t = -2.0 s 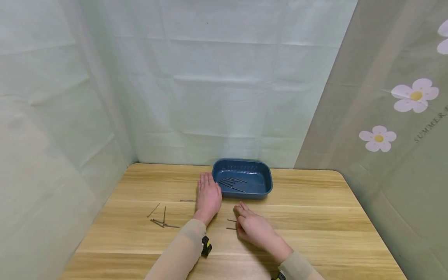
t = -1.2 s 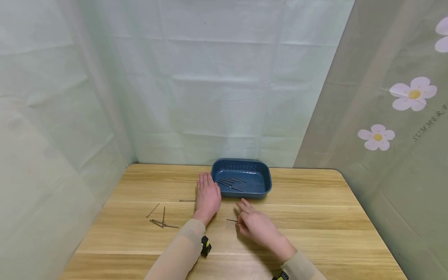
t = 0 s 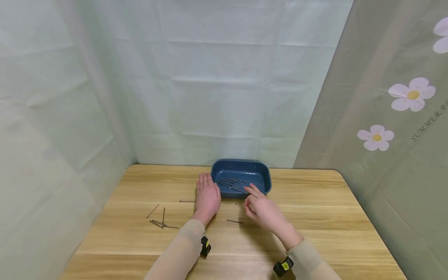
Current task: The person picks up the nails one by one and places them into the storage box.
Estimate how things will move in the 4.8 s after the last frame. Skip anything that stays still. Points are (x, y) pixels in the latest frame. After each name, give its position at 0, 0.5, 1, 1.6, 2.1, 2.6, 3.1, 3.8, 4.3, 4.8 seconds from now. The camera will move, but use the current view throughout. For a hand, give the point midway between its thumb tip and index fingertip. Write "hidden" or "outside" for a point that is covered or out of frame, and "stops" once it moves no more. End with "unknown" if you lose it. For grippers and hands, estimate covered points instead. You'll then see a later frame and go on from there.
thin metal nail: (239, 205) (242, 192) (241, 186) (240, 185) (238, 185) (237, 186) (238, 187) (238, 187) hidden hidden
right hand: (240, 207) (244, 196) (241, 191) (238, 189) (237, 188) (237, 189) (237, 188) (239, 187) (237, 186) (236, 193)

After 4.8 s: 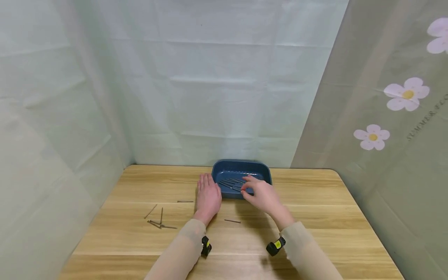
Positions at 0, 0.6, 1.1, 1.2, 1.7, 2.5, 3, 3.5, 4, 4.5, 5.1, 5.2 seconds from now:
thin metal nail: (232, 221) (232, 221) (232, 221) (232, 221) (230, 220) (230, 221) (230, 220) (230, 220) (230, 220) (236, 217) (242, 206) (243, 206)
right hand: (234, 193) (232, 213) (227, 220) (227, 221) (228, 222) (230, 221) (230, 221) (229, 218) (229, 220) (235, 218) (241, 210) (242, 209)

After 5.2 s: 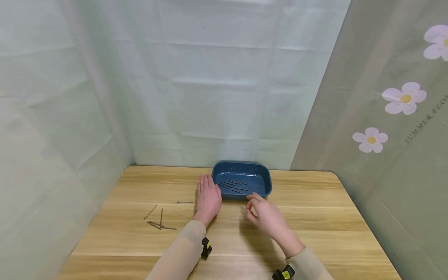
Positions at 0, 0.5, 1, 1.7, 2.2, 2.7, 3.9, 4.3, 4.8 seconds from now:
thin metal nail: (242, 207) (243, 194) (240, 188) (238, 190) (237, 191) (237, 192) hidden hidden hidden
right hand: (241, 210) (242, 198) (239, 190) (237, 191) (235, 191) (236, 191) (259, 178) (263, 183) (263, 182)

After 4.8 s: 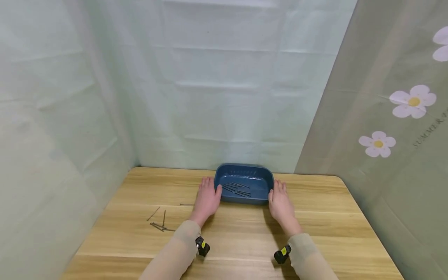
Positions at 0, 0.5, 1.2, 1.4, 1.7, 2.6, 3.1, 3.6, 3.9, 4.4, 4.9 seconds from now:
thin metal nail: (153, 213) (153, 213) (153, 213) (156, 211) (156, 211) (155, 209) (186, 196) (223, 193) (236, 187) hidden hidden
left hand: (208, 182) (177, 199) (143, 216) (143, 217) (143, 217) (144, 218) (174, 204) (212, 199) (225, 193) (232, 190) (237, 188)

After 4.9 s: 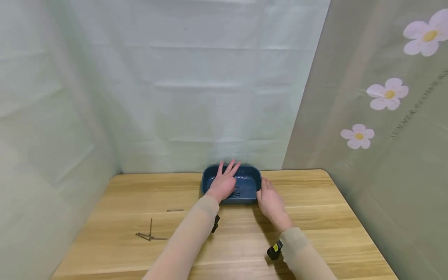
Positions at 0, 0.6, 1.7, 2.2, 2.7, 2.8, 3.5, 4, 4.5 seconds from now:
left hand: (225, 190) (224, 190) (212, 198) (186, 221) (143, 238) (141, 240) (138, 244) stops

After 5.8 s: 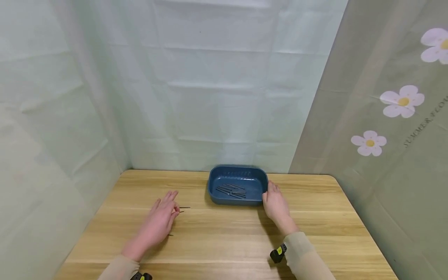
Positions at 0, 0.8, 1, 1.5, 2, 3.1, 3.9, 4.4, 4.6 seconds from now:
thin metal nail: (179, 212) (225, 192) (237, 191) hidden hidden hidden hidden hidden hidden
left hand: (170, 214) (213, 198) (225, 194) (234, 190) (234, 188) (219, 191) (150, 222) (142, 236) (142, 237)

